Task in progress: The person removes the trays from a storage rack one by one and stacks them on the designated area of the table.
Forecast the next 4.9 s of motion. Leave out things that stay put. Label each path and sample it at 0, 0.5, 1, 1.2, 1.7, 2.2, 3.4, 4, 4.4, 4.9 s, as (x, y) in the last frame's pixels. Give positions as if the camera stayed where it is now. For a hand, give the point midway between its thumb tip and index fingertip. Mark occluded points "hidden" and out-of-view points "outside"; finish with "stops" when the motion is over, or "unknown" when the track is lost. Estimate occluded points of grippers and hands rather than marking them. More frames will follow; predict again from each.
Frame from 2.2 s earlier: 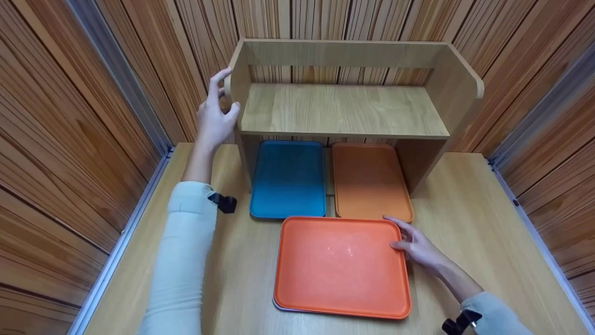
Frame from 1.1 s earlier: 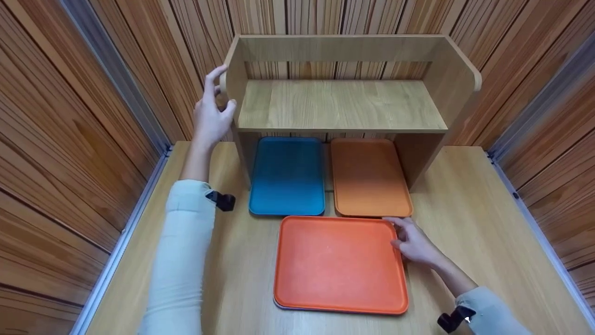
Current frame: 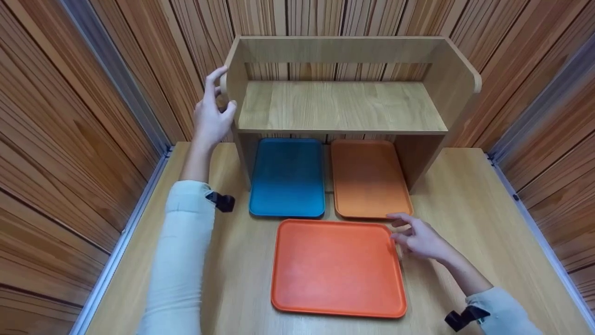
right hand: (393, 228) (408, 212) (418, 199) (417, 195) (416, 197) (414, 198) (400, 203) (402, 199) (407, 196) (412, 192)

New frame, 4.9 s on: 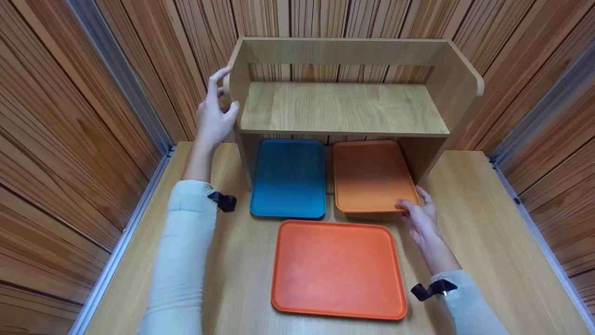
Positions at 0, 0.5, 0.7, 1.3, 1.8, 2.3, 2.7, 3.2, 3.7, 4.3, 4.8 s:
light orange plastic tray: (373, 176) (373, 174) (373, 175) (374, 175) (375, 175) (376, 180) (376, 184) (377, 188) (372, 194) (363, 207) (358, 221)
right hand: (413, 194) (413, 192) (413, 193) (416, 192) (421, 191) (426, 193) (429, 192) (433, 190) (430, 191) (421, 195) (415, 201)

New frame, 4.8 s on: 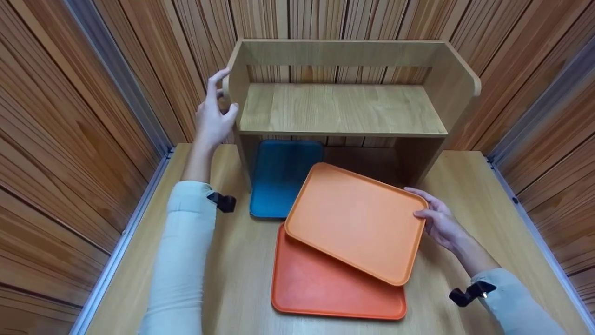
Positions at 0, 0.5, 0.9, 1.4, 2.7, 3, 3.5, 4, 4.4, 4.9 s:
light orange plastic tray: (357, 221) (352, 233) (351, 243) (350, 256) (341, 267) stops
right hand: (414, 201) (407, 205) (403, 210) (398, 220) (381, 231) (378, 231) (378, 234) (379, 233) (384, 223) (374, 212)

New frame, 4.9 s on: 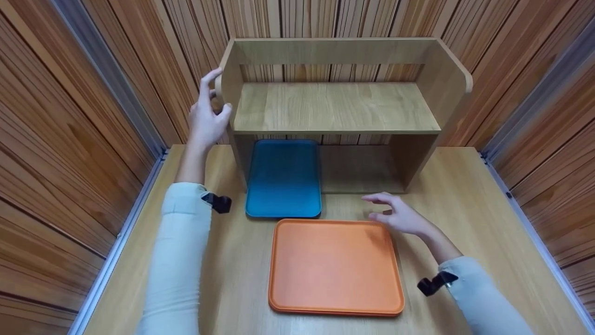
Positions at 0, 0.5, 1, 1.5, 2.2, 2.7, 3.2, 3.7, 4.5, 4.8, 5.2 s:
right hand: (369, 209) (341, 203) (325, 199) (325, 183) (323, 187) (321, 194) (321, 194) (323, 187) (329, 181) stops

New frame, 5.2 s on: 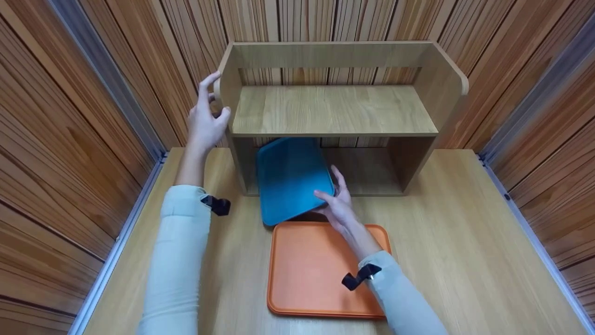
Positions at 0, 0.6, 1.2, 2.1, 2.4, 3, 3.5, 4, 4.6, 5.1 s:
blue plastic tray: (293, 179) (293, 177) (297, 175) (307, 179) (310, 179) (313, 184) (327, 190) (340, 200) (360, 204) (365, 213)
right hand: (328, 179) (331, 179) (337, 178) (354, 180) (362, 177) (369, 177) (387, 179) (402, 183) (425, 187) (432, 191)

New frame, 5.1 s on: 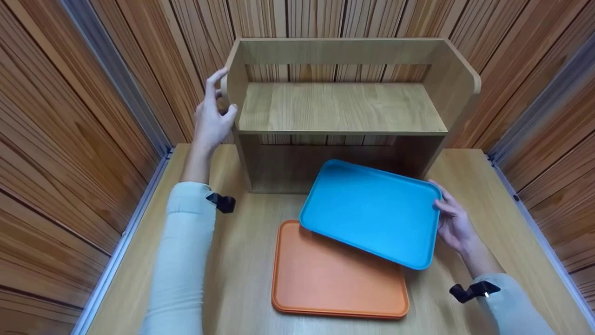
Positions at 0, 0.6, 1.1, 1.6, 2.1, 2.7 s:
blue plastic tray: (372, 212) (368, 230) (363, 248) (358, 259) (351, 264) (343, 265)
right hand: (440, 191) (434, 200) (424, 210) (416, 219) (406, 225) (398, 227)

